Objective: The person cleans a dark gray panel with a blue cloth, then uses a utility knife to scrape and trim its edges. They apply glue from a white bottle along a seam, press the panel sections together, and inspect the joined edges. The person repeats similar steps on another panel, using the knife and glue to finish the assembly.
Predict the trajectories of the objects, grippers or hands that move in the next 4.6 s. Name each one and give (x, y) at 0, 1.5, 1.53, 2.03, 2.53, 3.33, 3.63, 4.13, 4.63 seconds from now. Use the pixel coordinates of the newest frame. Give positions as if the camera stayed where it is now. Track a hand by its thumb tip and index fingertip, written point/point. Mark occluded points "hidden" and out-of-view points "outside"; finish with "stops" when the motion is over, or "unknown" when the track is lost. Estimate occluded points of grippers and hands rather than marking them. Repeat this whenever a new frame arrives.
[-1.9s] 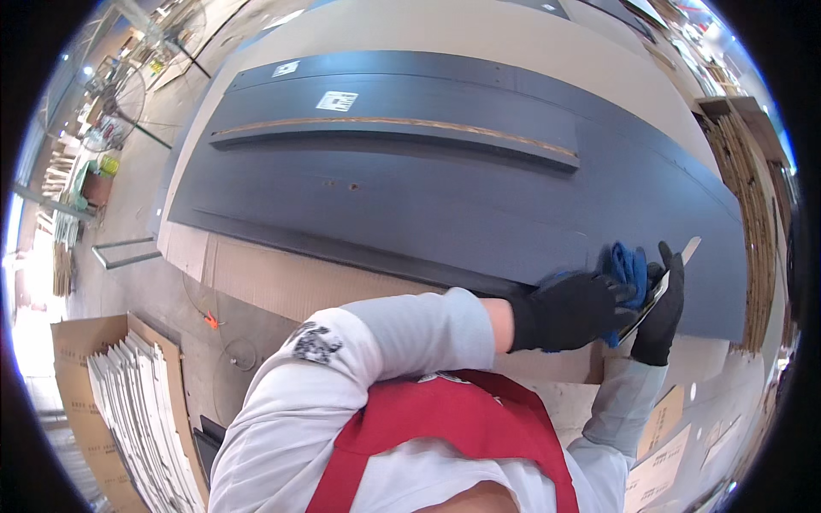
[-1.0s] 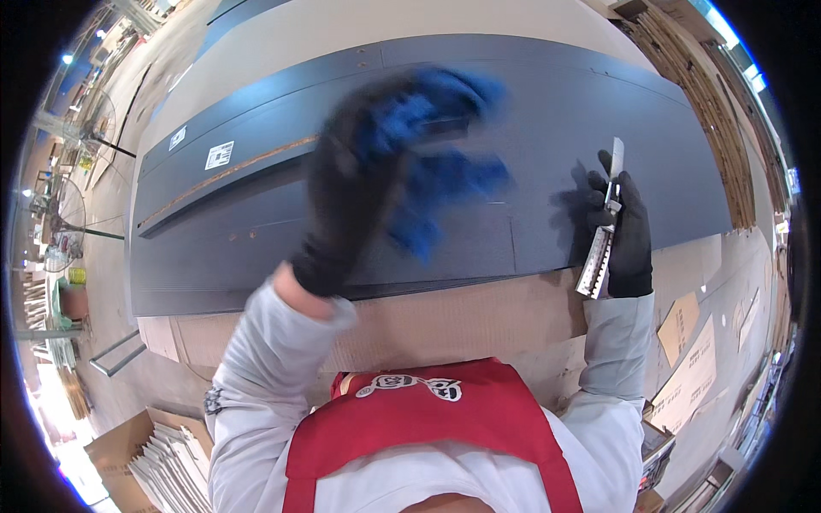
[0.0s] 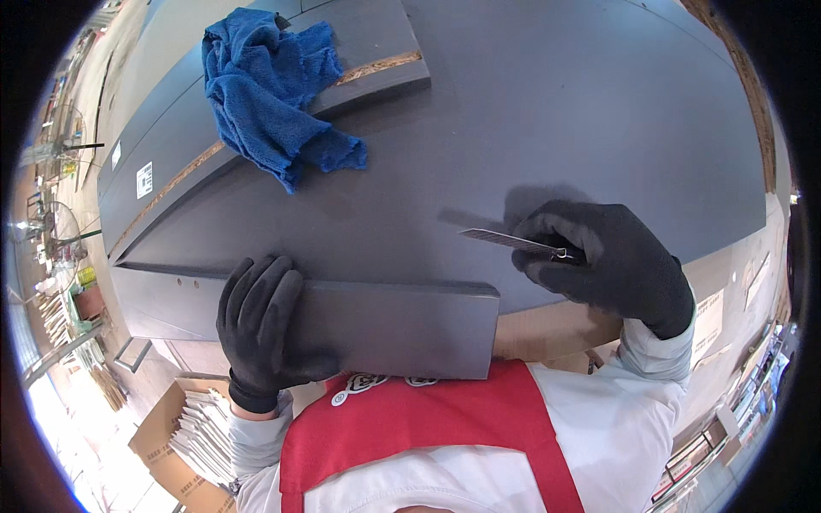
blue cloth: (272, 92) (272, 92) (272, 92) (272, 92) (272, 92) (272, 92) (272, 92) (259, 90) (259, 76)
metal utility knife: (549, 250) (606, 161) (608, 161) (612, 166) (613, 166) (618, 162) (620, 156) (612, 161) (616, 172)
narrow dark gray panel with drilled holes: (314, 323) (269, 170) (270, 171) (264, 194) (272, 217) stops
left hand: (350, 364)/(295, 274) (253, 149)/(249, 152) (255, 148)/(252, 151) (268, 163)/(271, 145) (455, 302)/(434, 241) (434, 276)/(432, 238) (337, 264)/(267, 182) (301, 169)/(214, 99) (257, 83)/(247, 30)
right hand: (537, 273)/(532, 239) (601, 138)/(586, 127) (605, 143)/(590, 129) (602, 128)/(588, 125) (608, 129)/(590, 124) (605, 173)/(610, 127) (612, 133)/(603, 114) (607, 125)/(590, 129) (610, 125)/(595, 135)

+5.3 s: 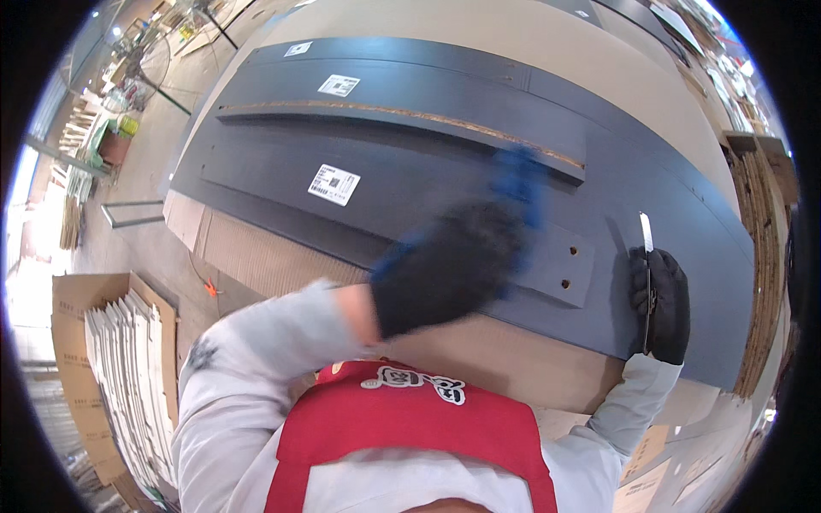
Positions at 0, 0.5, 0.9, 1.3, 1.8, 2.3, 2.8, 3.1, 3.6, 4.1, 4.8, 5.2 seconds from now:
blue cloth: (513, 205) (547, 218) (238, 158) (319, 143) (364, 166) (442, 165) (675, 258) (554, 105) stops
metal utility knife: (649, 282) (646, 277) (652, 279) (660, 285) (663, 283) (659, 282) (648, 318) (656, 278) (606, 311) (579, 324) (584, 272) (580, 266)
narrow dark gray panel with drilled holes: (385, 205) (385, 205) (385, 205) (385, 205) (385, 205) (385, 205) (385, 205) (385, 205) (385, 237) (388, 246) (381, 263) (384, 262)
left hand: (480, 265)/(495, 244) (525, 253)/(567, 223) (237, 164)/(237, 152) (287, 164)/(286, 145) (305, 193)/(310, 166) (407, 221)/(418, 186) (658, 237)/(663, 212) (530, 134)/(535, 75) (360, 272)/(377, 190) (353, 274)/(368, 192) stops
right hand: (657, 252)/(641, 253) (652, 263)/(646, 252) (656, 257)/(641, 255) (667, 255)/(657, 249) (672, 248)/(661, 243) (664, 262)/(655, 258) (662, 261)/(657, 252) (643, 284)/(651, 243) (600, 319)/(607, 279) (578, 335)/(583, 312) (601, 283)/(592, 259) (593, 270)/(582, 248)

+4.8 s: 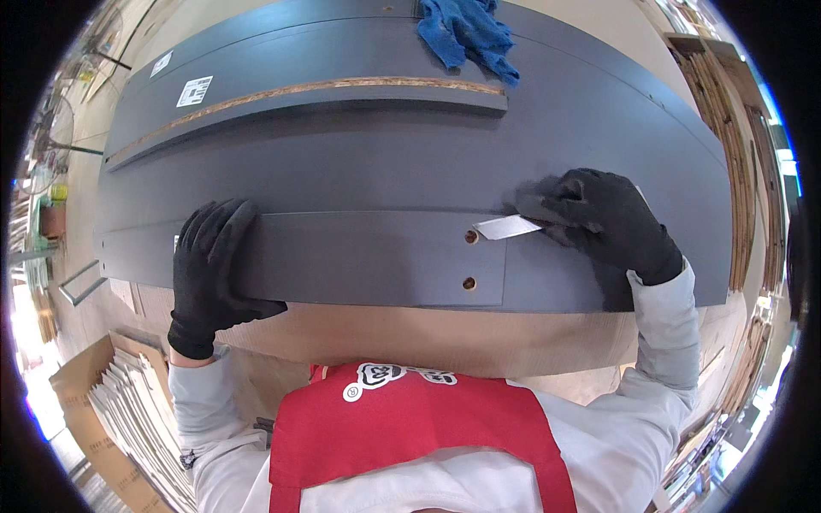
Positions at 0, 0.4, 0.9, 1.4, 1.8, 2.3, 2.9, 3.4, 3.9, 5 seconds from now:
metal utility knife: (539, 222) (532, 217) (501, 207) (447, 199) (412, 202) (357, 197) (259, 187) (203, 192) (155, 198) outside
narrow dark gray panel with drilled holes: (308, 258) (309, 258) (304, 255) (291, 252) (273, 254) (235, 246) (227, 242) (186, 240) (180, 237) (209, 225)
left hand: (276, 296)/(251, 207) (277, 295)/(252, 204) (280, 297)/(253, 206) (294, 301)/(262, 205) (299, 301)/(247, 191) (327, 304)/(314, 264) (347, 300)/(352, 275) (271, 295)/(259, 267) (265, 292)/(258, 261) (282, 269)/(264, 204)
right hand: (562, 232)/(546, 205) (550, 219)/(532, 194) (524, 201)/(502, 179) (474, 196)/(447, 176) (420, 201)/(397, 181) (371, 197)/(356, 181) (265, 187)/(264, 169) (209, 188)/(199, 183) (153, 203)/(162, 190) unknown

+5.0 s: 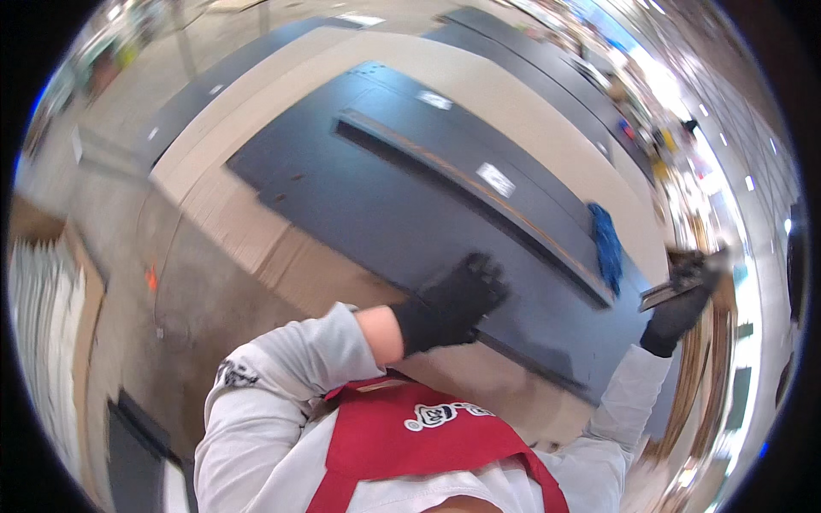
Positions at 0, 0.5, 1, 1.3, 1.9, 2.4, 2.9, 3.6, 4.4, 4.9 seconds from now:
metal utility knife: (680, 282) (634, 406) (552, 379) (575, 371) (608, 362) (573, 368) (575, 361) (525, 308) (523, 309) (471, 268)
narrow dark gray panel with drilled holes: (430, 269) (554, 251) (466, 233) (437, 267) (437, 284) (441, 305) (442, 312) (445, 305) (416, 277) (425, 283)
left hand: (476, 336)/(506, 292) (508, 283)/(529, 222) (417, 59)/(413, 64) (372, 177)/(378, 166) (397, 259)/(406, 232) (431, 255)/(444, 240) (431, 257)/(441, 241) (437, 258)/(445, 243) (364, 196)/(371, 182) (385, 213)/(384, 200)
right hand: (698, 275)/(692, 261) (652, 397)/(653, 377) (525, 389)/(517, 375) (542, 375)/(545, 360) (590, 374)/(588, 357) (578, 379)/(577, 360) (580, 364)/(575, 347) (541, 314)/(531, 299) (535, 314)/(520, 299) (489, 275)/(469, 259)

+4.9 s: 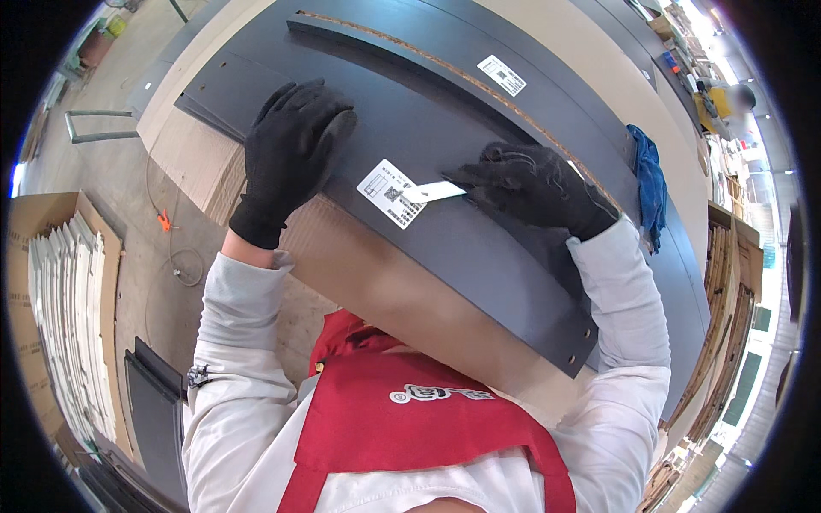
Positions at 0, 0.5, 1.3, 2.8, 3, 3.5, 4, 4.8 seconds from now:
metal utility knife: (464, 187) (429, 135) (403, 135) (275, 46) (290, 63) (268, 55) (261, 31) (514, 393)
narrow dark gray panel with drilled holes: (404, 205) (402, 194) (353, 175) (333, 129) (333, 127) (334, 122) (339, 122) (425, 187)
left hand: (342, 119)/(341, 103) (352, 118)/(344, 106) (365, 233)/(369, 187) (395, 231)/(401, 202) (395, 230)/(401, 200) (396, 228)/(402, 199) (396, 231)/(404, 199) (250, 153)/(280, 77)
right hand: (490, 197)/(460, 175) (451, 150)/(428, 131) (416, 138)/(395, 121) (281, 46)/(287, 38) (297, 66)/(291, 59) (275, 54)/(279, 49) (263, 30)/(268, 32) (485, 416)/(475, 389)

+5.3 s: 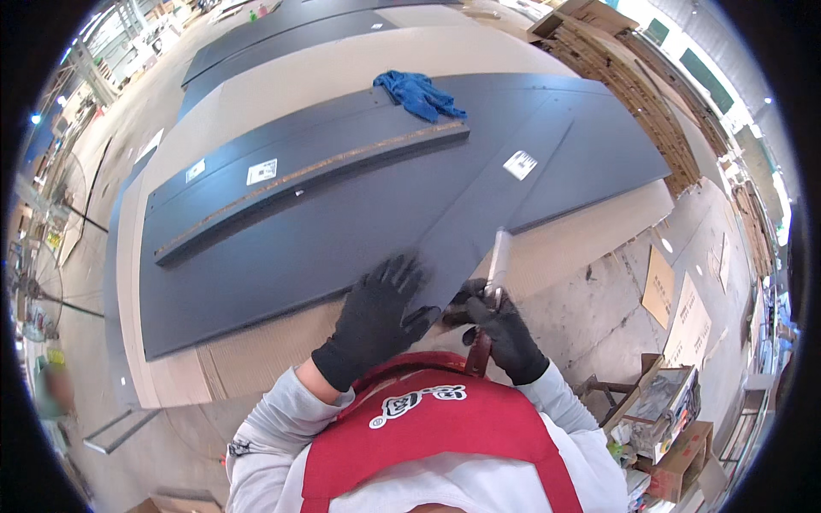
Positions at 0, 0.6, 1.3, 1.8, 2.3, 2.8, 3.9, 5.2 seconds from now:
metal utility knife: (491, 298) (592, 299) (601, 308) (596, 332) (521, 414) (527, 496) hidden (506, 182)
narrow dark gray panel with drilled holes: (488, 205) (563, 242) (568, 248) (562, 230) (558, 214) stops
left hand: (424, 310)/(424, 267) (531, 344)/(524, 341) (544, 357)/(541, 352) (517, 340)/(523, 344) (523, 370)/(519, 373) (498, 325)/(498, 320) (568, 385)/(571, 376) (431, 303)/(446, 293)
right hand: (471, 301)/(468, 280) (562, 308)/(573, 272) (571, 311)/(584, 276) (577, 332)/(579, 315) (503, 430)/(498, 408) (521, 491)/(525, 488) (616, 465)/(615, 462) (499, 167)/(497, 166)

